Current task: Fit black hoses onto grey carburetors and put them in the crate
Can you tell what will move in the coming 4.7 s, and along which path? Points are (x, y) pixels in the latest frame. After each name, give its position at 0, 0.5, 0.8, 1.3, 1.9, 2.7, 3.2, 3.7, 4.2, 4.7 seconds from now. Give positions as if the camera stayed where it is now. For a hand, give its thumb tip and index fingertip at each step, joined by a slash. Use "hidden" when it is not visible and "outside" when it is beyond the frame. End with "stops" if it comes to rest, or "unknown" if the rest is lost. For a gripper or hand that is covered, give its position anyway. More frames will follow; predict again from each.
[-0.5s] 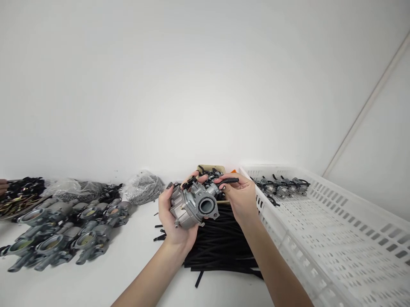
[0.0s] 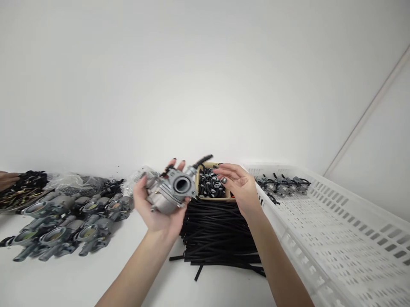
grey metal carburetor: (172, 189) (135, 179) (143, 179) (148, 180) (174, 191) (160, 191) (162, 193) (165, 194) (161, 191) hidden
long black rubber hose: hidden hidden (244, 178) (211, 186) (235, 173) (225, 191) (213, 180) (235, 176) (244, 191) (259, 214)
metal cap with bent black sleeve: (200, 162) (157, 148) (165, 151) (170, 153) (194, 162) (180, 156) (183, 156) (184, 156) (177, 154) hidden
left hand: (146, 175)/(171, 162) (103, 175)/(121, 168) (117, 173)/(130, 170) (123, 173)/(136, 171) (146, 178)/(163, 164) (129, 181)/(147, 165) (128, 185)/(146, 161) (134, 187)/(147, 163) (133, 184)/(147, 165) unknown
right hand: (217, 179)/(217, 169) (198, 222)/(198, 222) (245, 165)/(247, 169) (215, 196)/(214, 197) (231, 171)/(228, 169) (229, 189)/(226, 189) (205, 208)/(203, 207) (214, 198)/(215, 193) (224, 195)/(222, 194) (197, 213)/(187, 213)

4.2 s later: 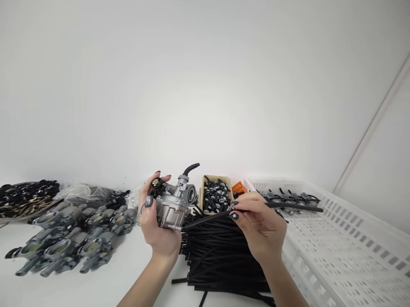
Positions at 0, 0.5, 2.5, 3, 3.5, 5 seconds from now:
grey metal carburetor: (173, 205) hidden (163, 207) (203, 214) (221, 228) (179, 201)
long black rubber hose: (253, 207) (269, 232) (209, 222) (220, 209) (228, 199) (197, 206)
metal cap with bent black sleeve: (189, 170) hidden (182, 168) (231, 196) (251, 209) (188, 169)
right hand: (232, 211)/(232, 210) (206, 229)/(198, 228) (195, 225)/(194, 226) (222, 200)/(222, 196) (239, 203)/(234, 203) (202, 212)/(193, 204)

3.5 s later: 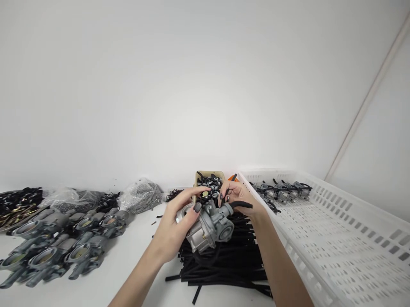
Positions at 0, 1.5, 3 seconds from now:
grey metal carburetor: (206, 226) (154, 203) (168, 206)
long black rubber hose: (215, 196) (177, 206) (176, 204)
metal cap with bent black sleeve: (236, 205) (171, 168) (191, 173)
left hand: (200, 205)/(211, 193) (150, 194)/(156, 178) (152, 196)/(163, 184)
right hand: (225, 199)/(221, 199) (187, 211)/(177, 204) (179, 212)/(184, 184)

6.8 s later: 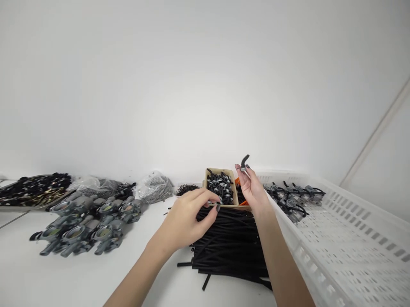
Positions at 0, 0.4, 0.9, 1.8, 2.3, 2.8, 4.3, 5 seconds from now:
grey metal carburetor: (72, 205) (82, 202) (108, 194) (205, 162) (244, 167) (259, 181) (259, 173) (257, 178)
metal cap with bent black sleeve: (244, 163) (254, 163) (254, 162) (232, 184) (260, 172) (260, 172) (261, 170) (261, 167)
left hand: (214, 211)/(224, 206) (101, 196)/(85, 194) unknown
right hand: (243, 164)/(240, 167) (250, 166)/(251, 163) (250, 166)/(251, 162) (225, 180)/(227, 182) (252, 171)/(254, 170) (264, 165)/(247, 171) (258, 178)/(247, 171) (262, 176)/(247, 170)

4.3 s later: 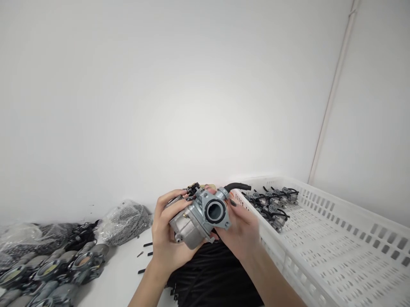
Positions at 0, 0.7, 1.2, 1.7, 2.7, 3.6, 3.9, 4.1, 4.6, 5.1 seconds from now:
grey metal carburetor: (200, 218) (204, 220) (208, 219) (213, 220) (206, 217) (218, 229) (196, 204) (152, 196) (104, 202) (120, 200)
metal cap with bent black sleeve: (233, 188) (232, 184) (236, 186) (242, 192) (233, 186) (224, 195) (184, 176) (130, 178) (63, 194) (85, 188)
left hand: (211, 227)/(192, 202) (213, 226)/(198, 209) (219, 232)/(197, 204) (219, 228)/(205, 209) (214, 221)/(193, 200) (210, 206)/(220, 203) (181, 192)/(193, 191) (132, 191)/(151, 185) (70, 200)/(98, 191) (93, 195)/(115, 188)
right hand: (231, 197)/(221, 191) (234, 195)/(221, 189) (233, 195)/(221, 193) (239, 187)/(235, 187) (224, 194)/(218, 187) (221, 195)/(212, 194) (226, 190)/(217, 184) (209, 231)/(204, 229) (195, 257)/(192, 260) (211, 203)/(212, 201)

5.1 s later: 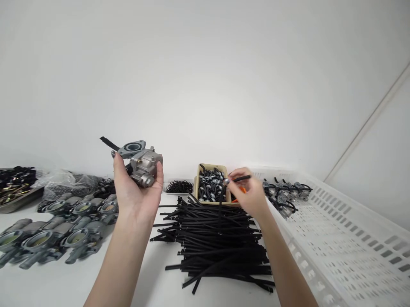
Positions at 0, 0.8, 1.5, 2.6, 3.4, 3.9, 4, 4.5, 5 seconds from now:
grey metal carburetor: (141, 162) (143, 162) (166, 165) (192, 170) (192, 173) (190, 176) (192, 176) (192, 174) (218, 192)
metal cap with bent black sleeve: (110, 144) (113, 144) (141, 137) (182, 136) (185, 141) (190, 144) (192, 144) (186, 145) (229, 160)
long black rubber hose: hidden (209, 216) (232, 188) (260, 181) (265, 195) (255, 201) (255, 201) (250, 206) (246, 169)
left hand: (118, 152)/(137, 150) (123, 153)/(139, 152) (158, 155)/(160, 155) (197, 162)/(180, 152) (198, 166)/(179, 157) (205, 172)/(177, 158) (207, 174)/(179, 159) (200, 170)/(180, 159) (209, 168)/(218, 167)
right hand: (228, 182)/(228, 180) (208, 223)/(205, 214) (230, 188)/(227, 174) (232, 178)/(228, 179) (218, 186)/(220, 187) (215, 185)/(215, 186) (215, 186)/(215, 188) (214, 187)/(215, 185) (236, 172)/(235, 174)

